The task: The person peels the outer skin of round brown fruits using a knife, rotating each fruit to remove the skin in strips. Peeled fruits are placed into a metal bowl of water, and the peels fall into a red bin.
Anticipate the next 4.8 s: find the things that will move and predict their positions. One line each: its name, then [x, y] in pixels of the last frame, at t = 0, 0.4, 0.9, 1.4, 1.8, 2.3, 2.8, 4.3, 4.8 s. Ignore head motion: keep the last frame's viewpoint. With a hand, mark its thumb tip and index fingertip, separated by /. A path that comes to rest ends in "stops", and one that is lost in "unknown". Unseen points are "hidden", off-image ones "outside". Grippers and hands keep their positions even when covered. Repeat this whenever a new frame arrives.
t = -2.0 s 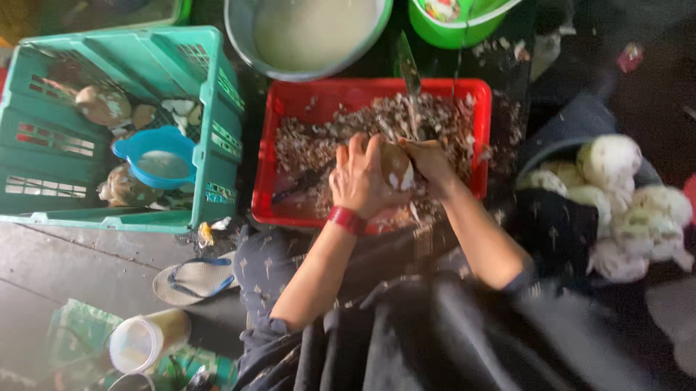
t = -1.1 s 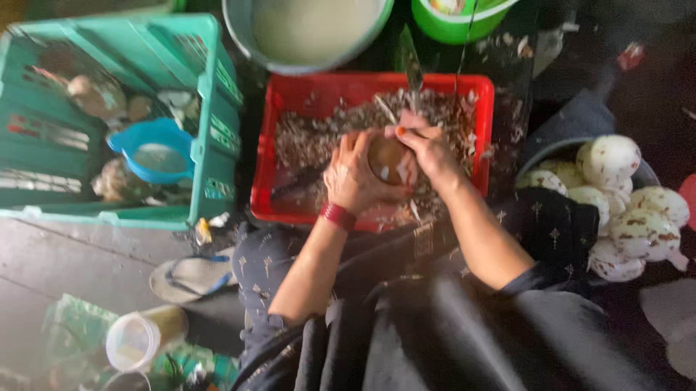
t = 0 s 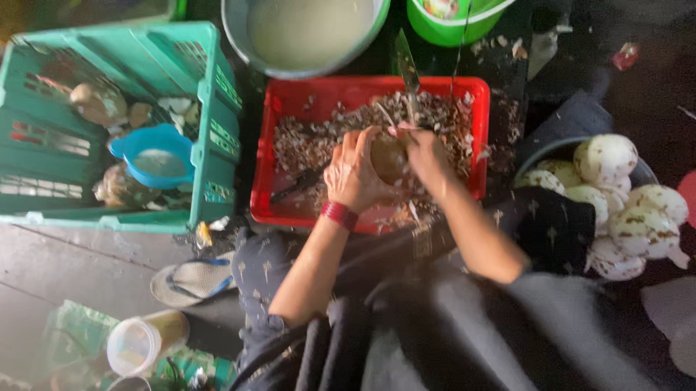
round brown coconut with white patches: [385, 160] [388, 165] [384, 166] [383, 160] [378, 160] [378, 164] [376, 163] [394, 172] [387, 164]
black-handled peeling knife: [396, 130] [403, 140] [393, 129] [400, 141] [392, 142] hidden hidden [411, 144] [401, 125]
left hand: [403, 191]/[377, 130] [404, 195]/[381, 132] [403, 189]/[378, 132] [403, 187]/[379, 126] [398, 176]/[379, 129] [400, 179]/[379, 134] [401, 170]/[381, 127] [405, 198]/[390, 137] [407, 191]/[379, 137]
right hand: [393, 141]/[395, 151] [401, 130]/[392, 134] [393, 139]/[388, 137] [398, 140]/[390, 139] [391, 141]/[393, 135] [389, 143]/[392, 139] [400, 130]/[389, 121] [398, 136]/[388, 142] [394, 129]/[386, 128]

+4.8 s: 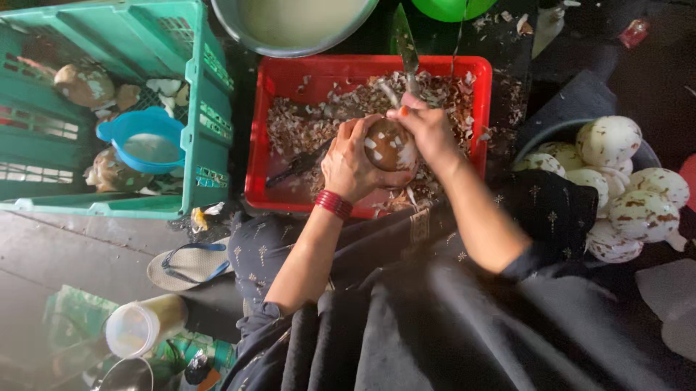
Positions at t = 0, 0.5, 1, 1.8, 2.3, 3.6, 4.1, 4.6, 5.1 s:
round brown coconut with white patches: [385, 149] [391, 151] [374, 158] stops
black-handled peeling knife: [399, 108] [419, 124] [419, 128] [418, 134] hidden hidden hidden hidden hidden
left hand: [405, 177]/[376, 120] [411, 177]/[381, 117] [469, 165]/[454, 83] [366, 131]/[350, 87] [334, 111]/[324, 97] [307, 50]/[303, 43] [308, 48]/[311, 52] [309, 45]/[311, 51] [307, 42]/[302, 42]
right hand: [392, 111]/[384, 110] [419, 115]/[407, 121] [439, 111]/[423, 112] [411, 143]/[411, 131] [366, 45]/[363, 39] [428, 159]/[416, 150] [431, 139]/[423, 129] [430, 137]/[422, 124] [460, 117]/[450, 113]

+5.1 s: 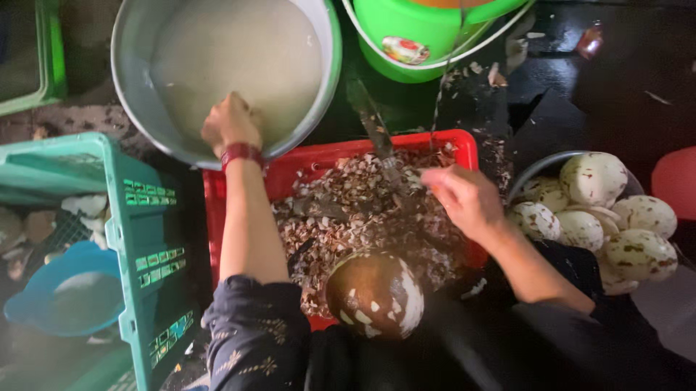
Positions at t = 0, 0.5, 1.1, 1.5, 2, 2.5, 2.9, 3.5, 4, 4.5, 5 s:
round brown coconut with white patches: [375, 295] [375, 295] [375, 295] [375, 295] [375, 295] [375, 295] [375, 295] [375, 295] [375, 295] [374, 282] [369, 276]
left hand: [251, 109]/[244, 109] [255, 118]/[247, 126] [287, 161]/[258, 126] [290, 244]/[272, 232] [168, 383]/[152, 376] [162, 357]/[147, 355] [293, 282]/[281, 269] [337, 281]/[319, 245] [283, 252]/[285, 251] [398, 304]/[332, 248] [321, 269]/[290, 235]
right hand: [443, 185]/[433, 182] [492, 167]/[477, 169] [493, 154]/[491, 151] [475, 151]/[462, 146] unknown

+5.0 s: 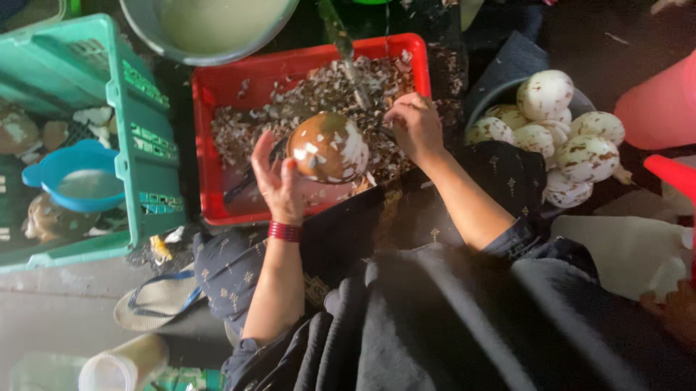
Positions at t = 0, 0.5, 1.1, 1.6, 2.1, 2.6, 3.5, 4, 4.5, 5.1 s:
round brown coconut with white patches: [327, 148] [327, 148] [327, 148] [327, 148] [327, 148] [327, 148] [334, 135] [335, 138] [327, 145] [332, 138]
black-handled peeling knife: [384, 130] [384, 130] [384, 130] [384, 130] [384, 130] [383, 127] [352, 111] [347, 116] [318, 137] [348, 113]
left hand: [292, 159]/[267, 135] [271, 153]/[262, 140] [269, 151]/[264, 141] [268, 152]/[266, 142] [269, 152]/[269, 142] [344, 179]/[282, 129] [364, 161]/[316, 109] [360, 156]/[319, 111] [360, 156]/[320, 115] [363, 161]/[318, 109]
right hand: [399, 121]/[392, 120] [419, 110]/[407, 112] [423, 112]/[409, 112] [418, 115]/[405, 114] [418, 114]/[406, 112] [383, 122]/[379, 119] [351, 115]/[344, 117] [356, 131]/[351, 131] [347, 131]/[348, 127] [348, 116]/[348, 104]

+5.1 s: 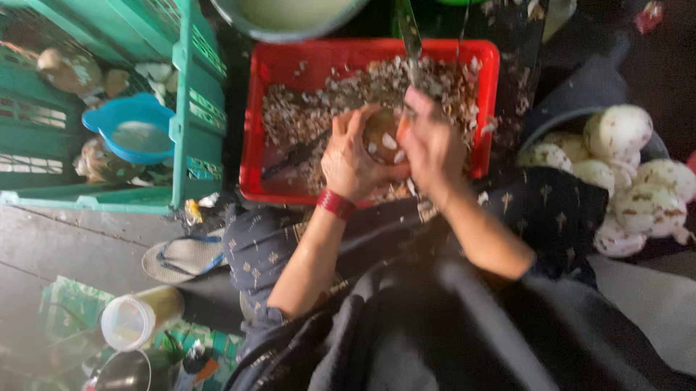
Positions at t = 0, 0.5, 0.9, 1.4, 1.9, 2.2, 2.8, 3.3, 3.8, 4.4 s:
black-handled peeling knife: [406, 117] [409, 108] [370, 147] [377, 129] [372, 139] [398, 102] [415, 95] [396, 114] [416, 111] [395, 113]
left hand: [408, 167]/[374, 106] [410, 175]/[380, 109] [403, 156]/[374, 101] [407, 164]/[381, 106] [408, 161]/[371, 98] [407, 169]/[376, 108] [404, 173]/[372, 105] [399, 163]/[377, 107] [392, 184]/[364, 112] [392, 178]/[359, 115]
right hand: [404, 119]/[406, 107] [407, 119]/[397, 123] [399, 139]/[396, 132] [395, 137]/[394, 128] [399, 128]/[398, 133] [399, 102]/[390, 107] [409, 117]/[403, 117] [392, 122]/[390, 113] [410, 112]/[401, 114] [393, 121]/[389, 113]

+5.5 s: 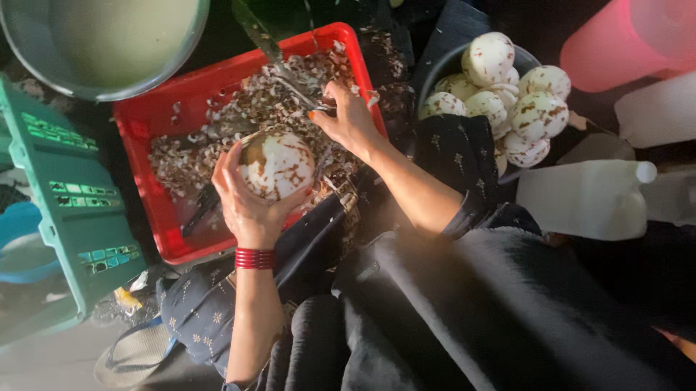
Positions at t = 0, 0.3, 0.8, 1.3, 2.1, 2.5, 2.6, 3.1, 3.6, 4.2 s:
round brown coconut with white patches: [276, 166] [276, 168] [280, 159] [272, 159] [282, 157] [270, 154] [277, 155] [270, 158] [275, 152] [278, 159]
black-handled peeling knife: [312, 102] [307, 97] [298, 99] [298, 124] [279, 112] [278, 137] [276, 115] [303, 120] [294, 120] [304, 115]
left hand: [308, 193]/[237, 145] [308, 196]/[232, 147] [311, 186]/[241, 138] [307, 190]/[239, 127] [311, 182]/[250, 126] [303, 170]/[246, 125] [307, 177]/[248, 128] [299, 191]/[239, 128] [304, 176]/[247, 124] [312, 182]/[261, 144]
right hand: [310, 111]/[326, 96] [318, 105]/[331, 102] [300, 112]/[290, 110] [302, 124]/[292, 124] [281, 118]/[279, 124] [277, 142]/[273, 136] [273, 127]/[274, 131] [300, 111]/[289, 118] [292, 120]/[285, 124] [311, 120]/[300, 122]

